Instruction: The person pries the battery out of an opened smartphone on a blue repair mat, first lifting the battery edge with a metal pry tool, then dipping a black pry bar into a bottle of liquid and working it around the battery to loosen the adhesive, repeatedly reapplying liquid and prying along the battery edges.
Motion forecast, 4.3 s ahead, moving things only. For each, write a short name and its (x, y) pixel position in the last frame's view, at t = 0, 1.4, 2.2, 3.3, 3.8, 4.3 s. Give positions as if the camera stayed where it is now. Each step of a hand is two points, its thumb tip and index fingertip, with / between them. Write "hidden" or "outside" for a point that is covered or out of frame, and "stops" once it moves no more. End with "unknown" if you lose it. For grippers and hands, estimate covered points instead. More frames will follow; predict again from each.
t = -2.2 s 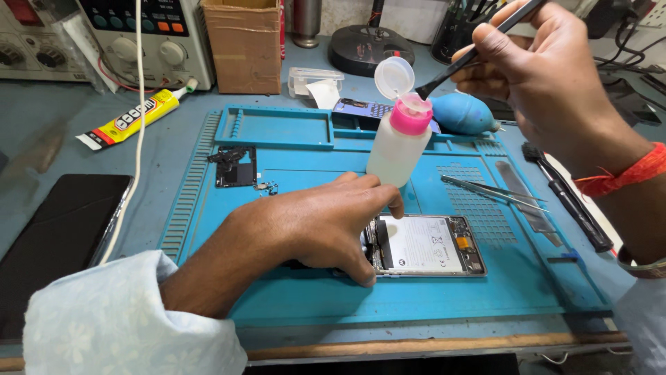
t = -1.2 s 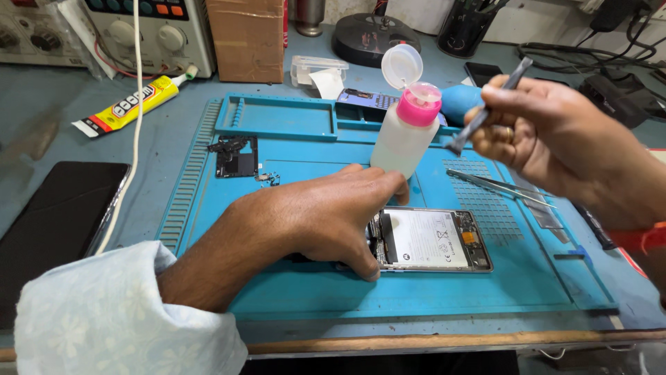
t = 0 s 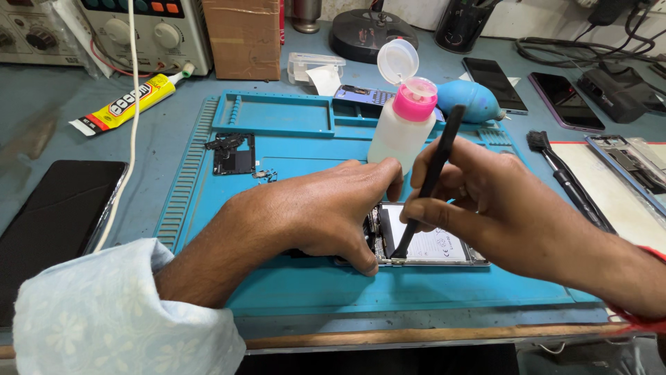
black plastic pry bar: (429, 182) (523, 200) (491, 23) (453, 149) (447, 147) (445, 157)
opened smartphone with white battery: (388, 233) (388, 233) (388, 233) (401, 242) stops
left hand: (370, 276)/(385, 199) (364, 275)/(393, 209) stops
right hand: (421, 215)/(424, 188) (502, 230)/(510, 208) (483, 22)/(490, 21) (451, 141)/(447, 143) (439, 151)/(435, 144) (429, 183)/(436, 156)

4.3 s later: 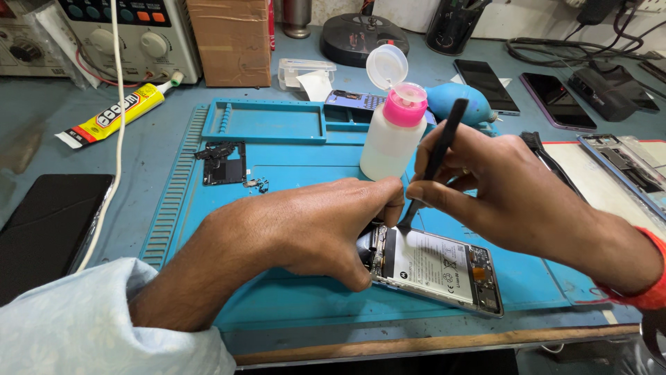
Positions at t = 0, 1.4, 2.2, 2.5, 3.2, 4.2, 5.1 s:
black plastic pry bar: (433, 167) (488, 19) (478, 77) (465, 136) (436, 153) (513, 186) (499, 11)
left hand: (360, 287)/(377, 225) (358, 288)/(380, 230) (363, 281)/(375, 223) (365, 281)/(382, 213) (365, 283)/(380, 216) (360, 295)/(382, 231) (365, 300)/(383, 237)
right hand: (417, 194)/(424, 165) (480, 5)/(487, 6) (482, 62)/(477, 67) (464, 123)/(462, 127) (420, 172)/(427, 154) (488, 211)/(495, 196) outside/(493, 4)

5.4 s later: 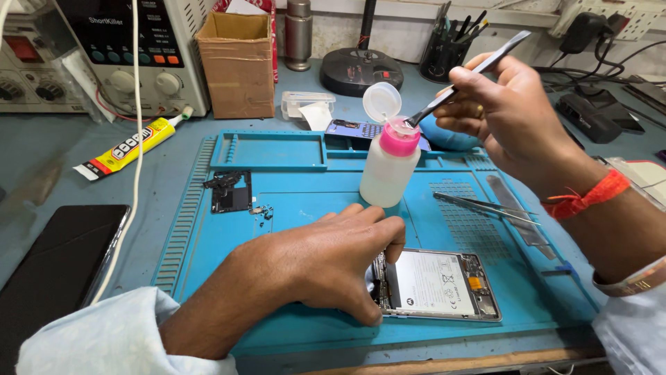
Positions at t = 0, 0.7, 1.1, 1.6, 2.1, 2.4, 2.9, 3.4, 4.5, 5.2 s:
black plastic pry bar: (468, 79) (479, 171) (460, 229) (450, 229) (443, 246) (467, 248) (499, 250) (565, 126) (484, 107) (441, 183)
left hand: (367, 324)/(384, 261) (369, 321)/(386, 261) (373, 323)/(387, 263) (371, 320)/(387, 263) (371, 320)/(387, 261) (371, 320)/(388, 261) (371, 319)/(385, 262) (373, 322)/(385, 262) (380, 314)/(390, 253) (375, 308)/(382, 241)
right hand: (461, 72)/(462, 77) (484, 157)/(478, 157) (454, 231)/(450, 224) (446, 242)/(440, 225) (431, 280)/(428, 259) (448, 280)/(449, 255) (485, 277)/(485, 255) (547, 139)/(558, 126) (488, 94)/(485, 96) (431, 193)/(430, 180)

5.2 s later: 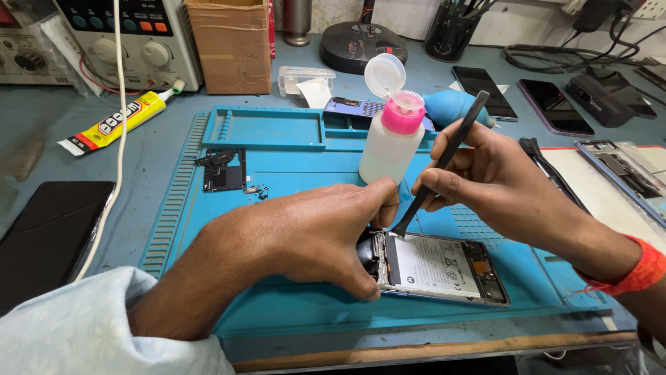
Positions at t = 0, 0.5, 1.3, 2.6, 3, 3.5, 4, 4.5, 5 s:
black plastic pry bar: (441, 165) (432, 177) (502, 187) (485, 68) (541, 197) (564, 226) (579, 232) (573, 232) (584, 87)
left hand: (367, 294)/(376, 225) (367, 297)/(376, 227) (360, 306)/(380, 238) (368, 306)/(384, 240) (367, 304)/(382, 241) (369, 308)/(379, 245) (371, 310)/(380, 246) (373, 309)/(380, 246) (372, 307)/(392, 234)
right hand: (430, 174)/(429, 161) (416, 204)/(421, 174) (487, 212)/(493, 195) (490, 50)/(489, 62) (538, 193)/(539, 188) (540, 229)/(557, 222) (534, 244)/(556, 220) (529, 246)/(548, 224) (566, 94)/(588, 82)

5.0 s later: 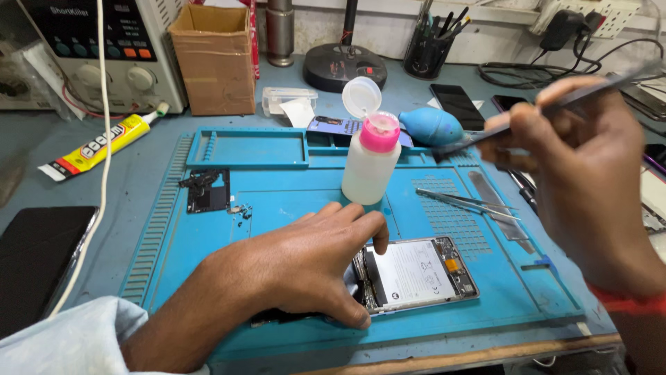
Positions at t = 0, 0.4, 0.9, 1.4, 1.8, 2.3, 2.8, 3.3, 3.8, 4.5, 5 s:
black plastic pry bar: (541, 112) (463, 65) (448, 81) (445, 91) (447, 95) (460, 152) (431, 219) (445, 217) (442, 233) (504, 251) (504, 248)
right hand: (525, 118)/(544, 107) (449, 60)/(461, 57) (440, 71)/(450, 72) (438, 85)/(447, 86) (445, 82)/(453, 87) (461, 142)/(464, 140) (421, 226)/(421, 213) (430, 242)/(433, 219) (421, 264)/(428, 238) (483, 279)/(491, 260) (484, 278)/(486, 258)

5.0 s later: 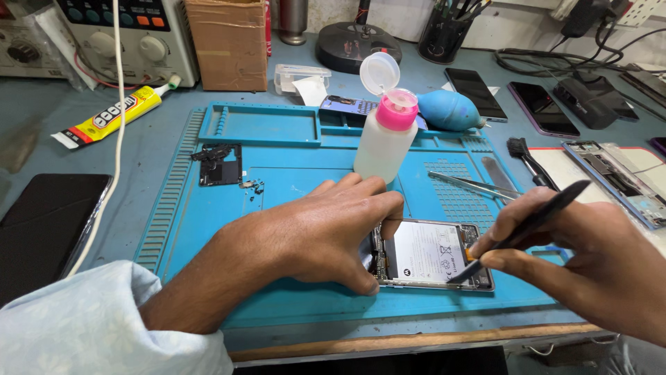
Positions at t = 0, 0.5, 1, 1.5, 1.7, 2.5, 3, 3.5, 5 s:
black plastic pry bar: (517, 233) (550, 155) (537, 206) (537, 206) (537, 206) (537, 206) hidden hidden hidden
thin metal pry tool: hidden hidden hidden hidden hidden (619, 69) (562, 198) (604, 216) (571, 225)
left hand: (364, 293)/(380, 236) (361, 289)/(372, 238) (371, 295)/(376, 242) (366, 294)/(375, 242) (365, 295)/(367, 245) (372, 295)/(375, 243) (378, 308)/(374, 254) (378, 307)/(376, 253) (380, 306)/(370, 259)
right hand: (495, 262)/(499, 242) (544, 159)/(543, 140) (557, 170)/(557, 162) (541, 173)/(551, 180) (532, 169)/(538, 176) (618, 96)/(626, 75) (535, 221)/(531, 216) (540, 244)/(536, 228) (499, 269)/(498, 254)

